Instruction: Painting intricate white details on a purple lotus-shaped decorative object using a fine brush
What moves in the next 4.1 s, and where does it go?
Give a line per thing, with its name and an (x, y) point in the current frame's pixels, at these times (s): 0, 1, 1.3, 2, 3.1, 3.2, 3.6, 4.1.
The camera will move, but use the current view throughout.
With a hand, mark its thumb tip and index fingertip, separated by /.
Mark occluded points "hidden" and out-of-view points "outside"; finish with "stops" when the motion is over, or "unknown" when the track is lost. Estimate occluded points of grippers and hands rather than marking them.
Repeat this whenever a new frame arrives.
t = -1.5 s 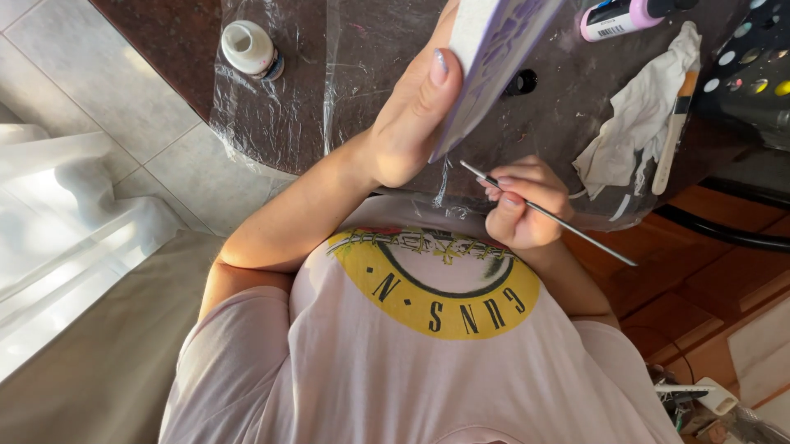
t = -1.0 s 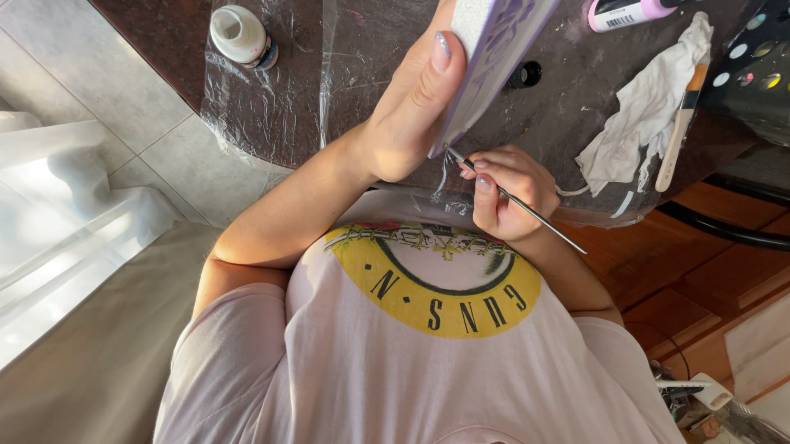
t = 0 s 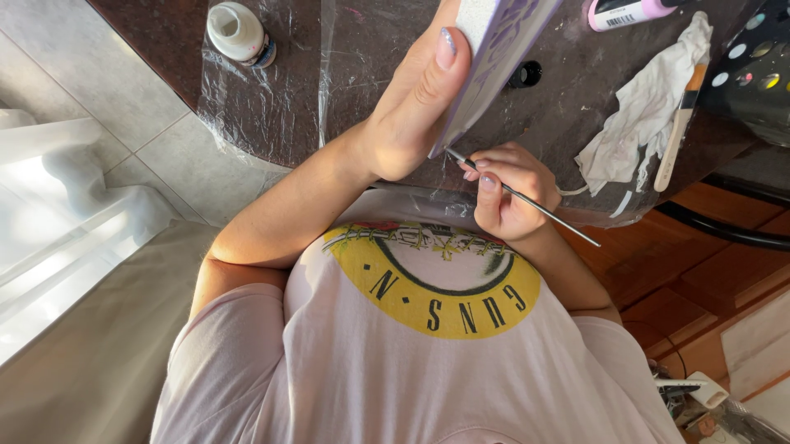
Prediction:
fine black paintbrush: (522, 197) (522, 197) (519, 198) (656, 115) (544, 173) (541, 187) (527, 192) (519, 198)
left hand: (456, 35)/outside (450, 32)/outside (455, 33)/(527, 2) (446, 44)/outside (452, 62)/(538, 5) (451, 56)/(533, 2) (449, 48)/outside (449, 48)/outside
right hand: (487, 176)/(485, 165) (490, 173)/(490, 162) (489, 176)/(489, 164) (615, 91)/(599, 89) (525, 159)/(527, 151) (505, 166)/(505, 157) (493, 161)/(488, 157) (487, 170)/(482, 163)

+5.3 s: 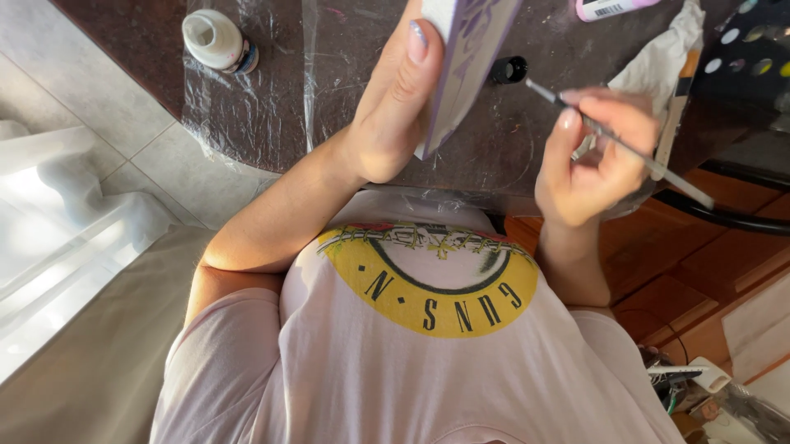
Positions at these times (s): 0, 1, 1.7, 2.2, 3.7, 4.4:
fine black paintbrush: (618, 141) (542, 183) (503, 190) (505, 188) (507, 196) (520, 186)
left hand: (423, 34)/outside (423, 42)/outside (428, 42)/outside (433, 43)/outside (436, 45)/outside (433, 54)/outside
right hand: (576, 110)/(584, 107) (516, 156)/(515, 151) (482, 167)/(481, 153) (487, 163)/(484, 150) (483, 170)/(479, 159) (490, 164)/(483, 157)

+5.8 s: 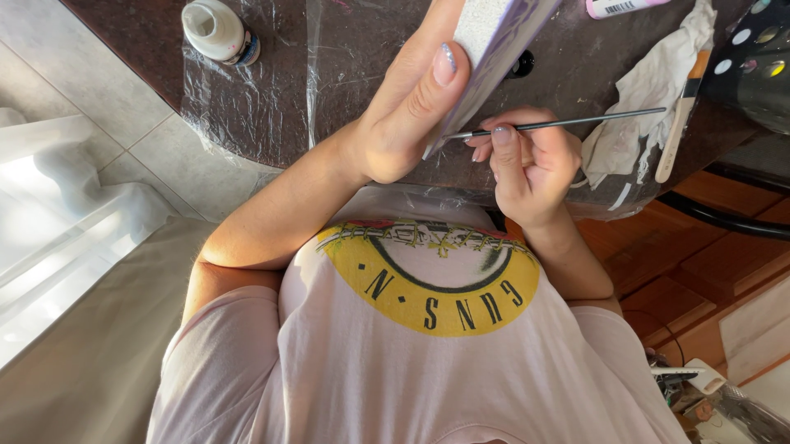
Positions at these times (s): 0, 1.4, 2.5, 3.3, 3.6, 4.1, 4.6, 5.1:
fine black paintbrush: (554, 123) (585, 89) (532, 169) (525, 174) (524, 176) (525, 180) (524, 177) (639, 118)
left hand: (448, 58)/outside (436, 26)/outside (452, 26)/outside (454, 26)/(504, 6) (453, 34)/outside (455, 32)/outside (454, 34)/outside (455, 36)/outside
right hand: (505, 125)/(490, 126) (548, 69)/(541, 63) (500, 133)/(512, 144) (497, 138)/(510, 147) (498, 140)/(510, 148) (500, 141)/(511, 149) (498, 141)/(510, 149) (587, 90)/(586, 81)

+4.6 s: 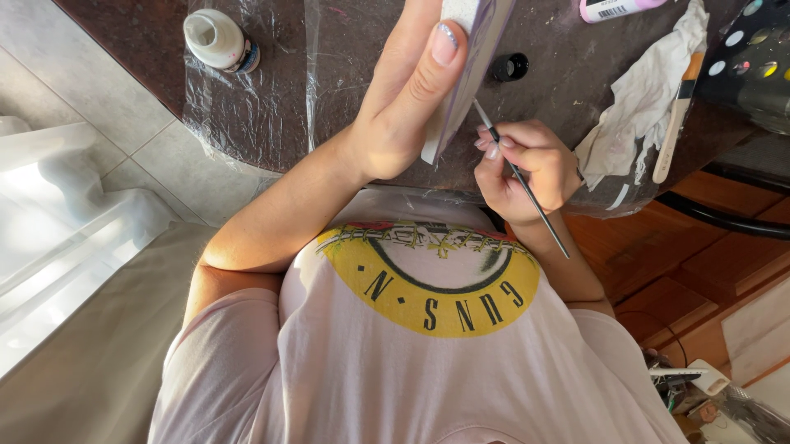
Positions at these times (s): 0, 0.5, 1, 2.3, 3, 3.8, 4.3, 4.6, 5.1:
fine black paintbrush: (521, 178) (634, 119) (596, 91) (522, 174) (522, 167) (511, 173) (519, 170) (517, 170) (524, 172)
left hand: (448, 37)/outside (450, 39)/outside (456, 45)/outside (453, 40)/(497, 18) (453, 42)/(496, 25) (461, 50)/(497, 35) (462, 48)/(498, 36) (460, 47)/(494, 38) (460, 48)/(498, 32)
right hand: (495, 142)/(507, 150) (582, 91)/(581, 82) (552, 71)/(551, 70) (496, 131)/(506, 138) (499, 129)/(509, 135) (494, 131)/(500, 135) (502, 130)/(507, 131) (500, 130)/(505, 131) (509, 133)/(513, 136)

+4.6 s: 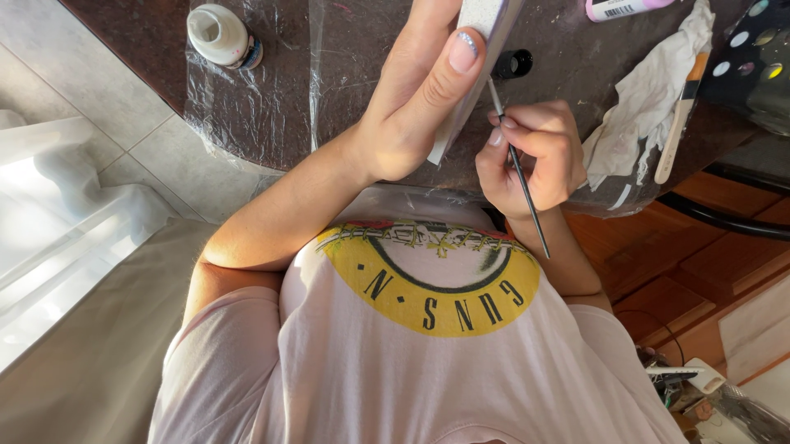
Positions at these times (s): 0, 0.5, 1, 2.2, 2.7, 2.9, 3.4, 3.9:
fine black paintbrush: (518, 168) (526, 170) (510, 167) (508, 172) (508, 185) (506, 187) (507, 187) (507, 181)
right hand: (502, 127)/(507, 128) (511, 130)/(515, 134) (495, 128)/(501, 131) (491, 132)/(498, 136) (489, 137)/(494, 143) (489, 139)/(492, 145) (490, 139)/(495, 146) (489, 134)/(498, 141)

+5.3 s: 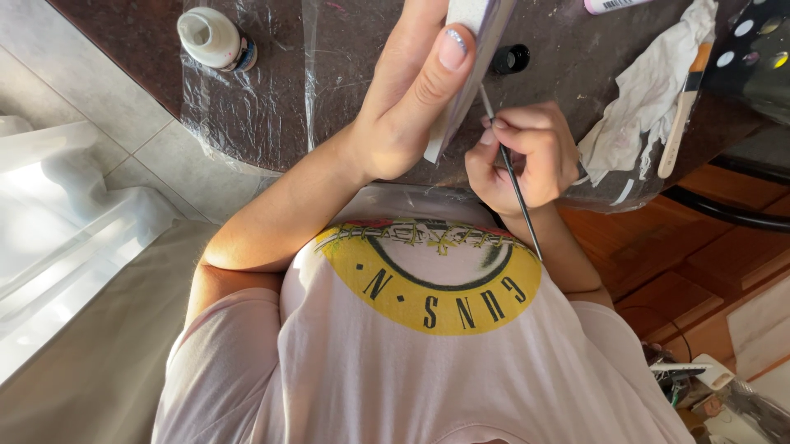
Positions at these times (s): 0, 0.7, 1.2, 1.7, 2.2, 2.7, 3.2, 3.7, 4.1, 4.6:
white and purple decorative tray: (481, 47) (484, 50) (487, 51) (477, 46) (475, 45) (451, 54) (455, 71) stops
fine black paintbrush: (510, 173) (510, 168) (514, 166) (612, 93) (594, 87) (638, 116) (549, 162) (539, 163) stops
left hand: (454, 42)/(492, 26) (458, 46)/(493, 31) (458, 52)/(502, 21) (449, 43)/outside (441, 26)/outside outside outside stops
right hand: (495, 127)/(501, 133) (495, 126)/(500, 130) (502, 124)/(506, 126) (562, 69)/(554, 65) (542, 62)/(536, 58) (582, 86)/(589, 88) (504, 117)/(522, 125) (494, 116)/(507, 123) (495, 117)/(507, 125) (494, 121)/(507, 130)

